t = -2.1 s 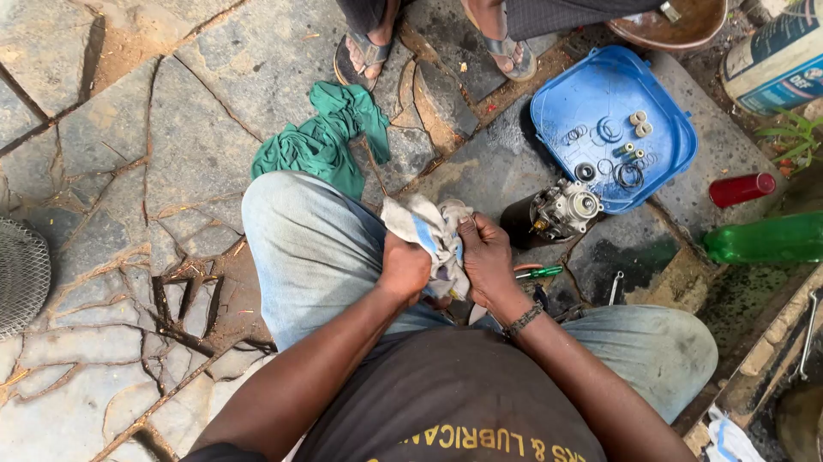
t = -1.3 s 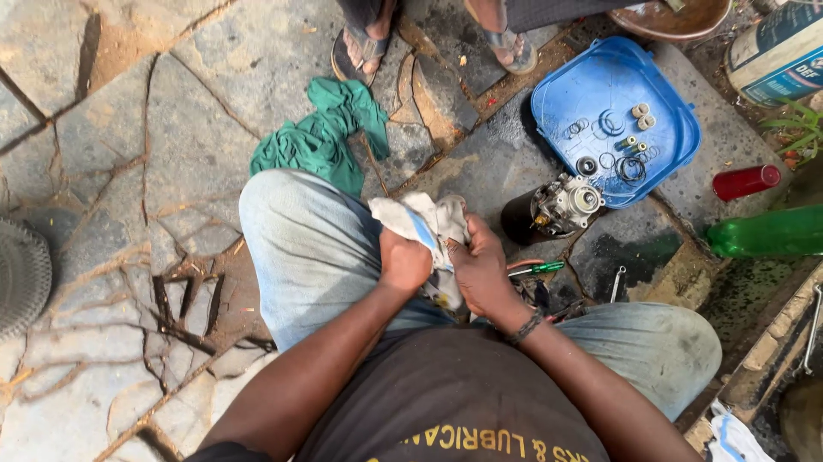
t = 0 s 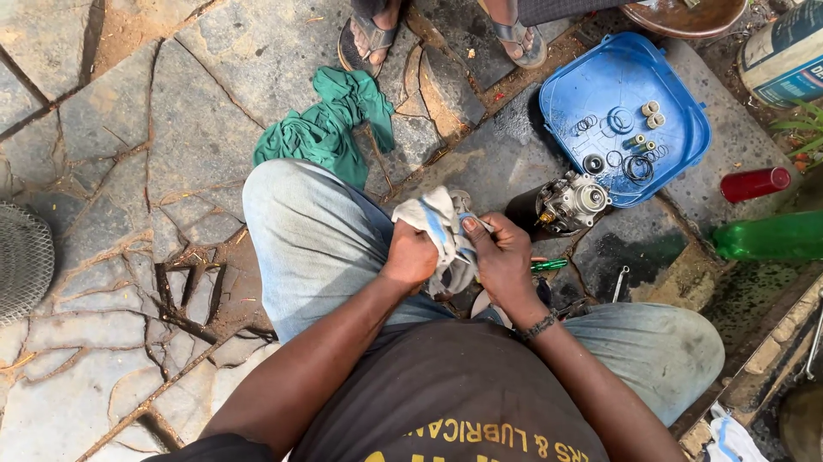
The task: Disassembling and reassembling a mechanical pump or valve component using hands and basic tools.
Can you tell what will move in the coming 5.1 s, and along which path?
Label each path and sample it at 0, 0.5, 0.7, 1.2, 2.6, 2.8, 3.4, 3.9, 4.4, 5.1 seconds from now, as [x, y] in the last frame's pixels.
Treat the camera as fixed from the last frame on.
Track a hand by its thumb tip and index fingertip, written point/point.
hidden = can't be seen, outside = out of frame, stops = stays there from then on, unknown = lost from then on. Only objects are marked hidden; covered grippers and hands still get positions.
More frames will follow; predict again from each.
white rag with blue stripe: [437, 231] [426, 227] [432, 231] [433, 236] [440, 255] [440, 253] [441, 208] [523, 155] [546, 254] [535, 253]
bunch of steel bolts: hidden hidden hidden hidden hidden hidden [496, 246] [557, 236] [587, 231] [570, 231]
left hand: [445, 229]/[448, 220] [421, 218]/[424, 217] [434, 224]/[437, 220] [436, 229]/[440, 222] [448, 242]/[453, 235] [438, 239]/[452, 229] [454, 226]/[456, 220] [555, 213]/[515, 200] [581, 239]/[579, 237] [572, 235]/[561, 234]
right hand: [466, 224]/[463, 234] [451, 246]/[451, 234] [467, 227]/[461, 237] [528, 213]/[523, 210] [462, 282]/[461, 248] [468, 277]/[462, 251] [506, 258]/[489, 243] [557, 246]/[552, 229] [585, 239]/[592, 219] [574, 241]/[569, 231]

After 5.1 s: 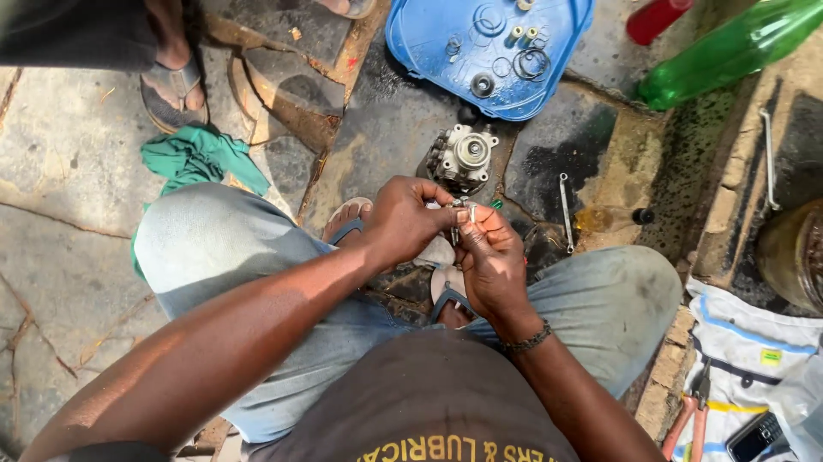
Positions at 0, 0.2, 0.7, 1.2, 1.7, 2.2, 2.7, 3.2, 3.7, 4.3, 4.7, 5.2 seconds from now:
white rag with blue stripe: [436, 252] [436, 254] [442, 205] [416, 140] hidden hidden hidden hidden hidden hidden hidden hidden
bunch of steel bolts: [460, 209] [454, 209] [446, 150] [408, 83] [412, 89] [415, 90] [419, 93] [420, 96] [420, 97] stops
steel bolt: hidden hidden [518, 189] [471, 122] [462, 117] [461, 122] hidden hidden hidden hidden hidden hidden
left hand: [464, 215]/[455, 214] [459, 219]/[454, 214] [465, 158]/[458, 161] [425, 86]/[411, 86] [427, 91]/[414, 88] [428, 96]/[418, 91] [426, 100]/[415, 93] [423, 103]/[416, 100] [424, 105]/[417, 98] [427, 108]/[418, 102] stops
right hand: [468, 222]/[460, 210] [457, 230]/[456, 215] [512, 194]/[497, 194] [481, 115]/[479, 103] [463, 118]/[459, 106] [466, 126]/[461, 110] [465, 124]/[463, 120] [464, 125]/[470, 120] [435, 183]/[446, 112] [435, 186]/[442, 113] [454, 143]/[459, 120] [466, 129]/[469, 126]

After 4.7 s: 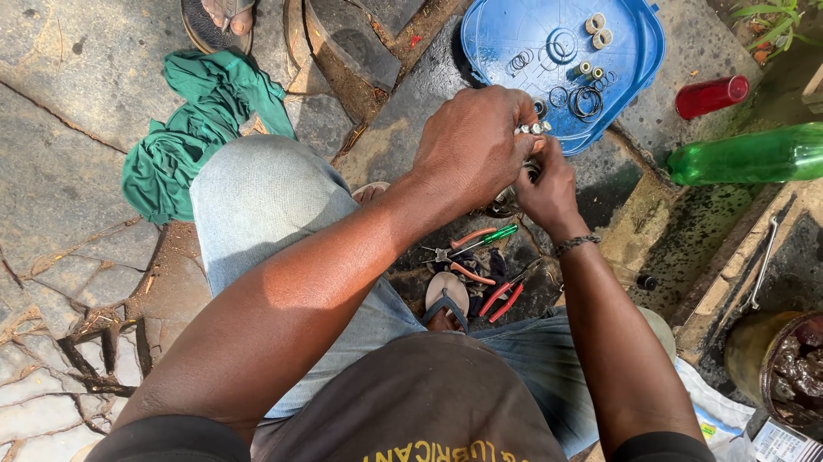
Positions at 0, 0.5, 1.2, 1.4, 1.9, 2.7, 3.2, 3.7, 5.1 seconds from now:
bunch of steel bolts: [534, 128] [536, 129] [533, 132] [528, 133] [526, 139] [527, 139] [527, 144] [523, 157] [525, 151]
left hand: [538, 137]/[526, 126] [539, 142]/[527, 133] [540, 143]/[526, 133] [530, 143]/[521, 133] [525, 148]/[519, 135] [529, 151]/[519, 139] [531, 152]/[517, 141] [541, 165]/[523, 153] [529, 164]/[519, 153]
right hand: [516, 164]/[529, 143] [531, 153]/[534, 150] [531, 156]/[536, 154] [525, 156]/[528, 162] [527, 155]/[536, 164] [526, 153]/[539, 159] [532, 159]/[537, 165] [534, 167]/[536, 148] [527, 209]/[527, 202]

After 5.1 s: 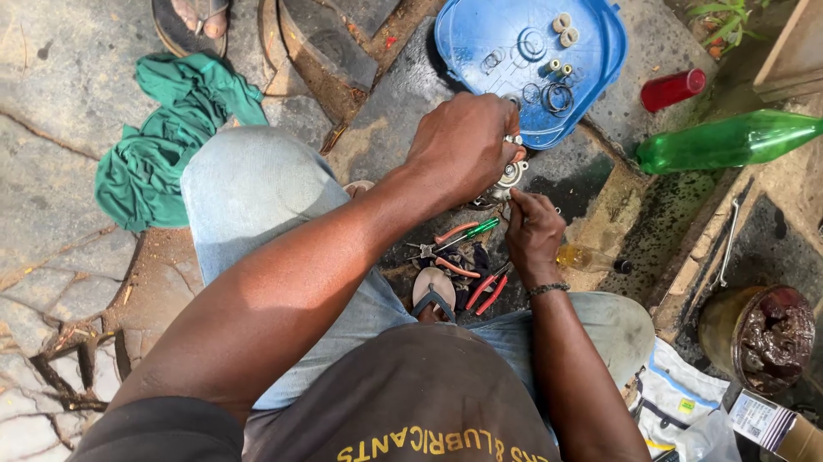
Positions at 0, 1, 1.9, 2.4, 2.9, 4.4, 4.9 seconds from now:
right hand: [512, 197]/[512, 189] [507, 198]/[513, 198] [508, 198]/[514, 200] [510, 196]/[517, 202] [513, 198]/[513, 199] [511, 196]/[520, 200] [509, 192]/[514, 208]

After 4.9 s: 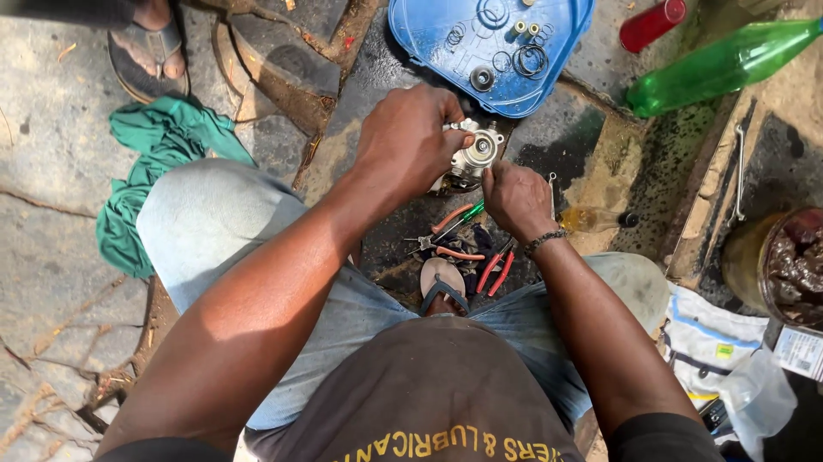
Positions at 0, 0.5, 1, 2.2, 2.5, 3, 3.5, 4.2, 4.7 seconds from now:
right hand: [486, 170]/[496, 185] [482, 166]/[490, 181] [479, 167]/[490, 175] [478, 157]/[489, 166] [485, 157]/[491, 166] [669, 186]/[692, 154] unknown

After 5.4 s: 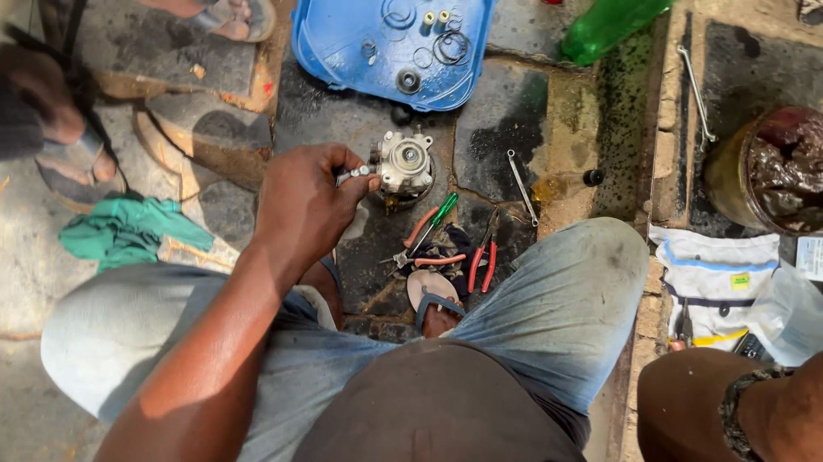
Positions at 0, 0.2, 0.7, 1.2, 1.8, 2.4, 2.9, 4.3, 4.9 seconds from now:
white rag with blue stripe: [357, 222] [359, 223] [368, 243] [371, 236] [293, 184] stops
bunch of steel bolts: [356, 172] [362, 169] [379, 186] [387, 195] [368, 160] hidden hidden hidden hidden
steel bolt: hidden hidden hidden hidden [439, 132] [421, 146] stops
left hand: [380, 179]/[362, 173] [381, 177]/[364, 171] [393, 193]/[381, 189] [390, 197]/[384, 198] [368, 162]/[373, 167] [380, 180]/[388, 175] [384, 185]/[374, 181] [388, 185]/[374, 183] [374, 186]/[371, 188]
right hand: [668, 205]/[715, 118] [656, 222]/[708, 123] [405, 216]/[390, 176] [394, 205]/[388, 179] [437, 133]/[435, 125] [426, 146]/[416, 136] [426, 148]/[423, 141] stops

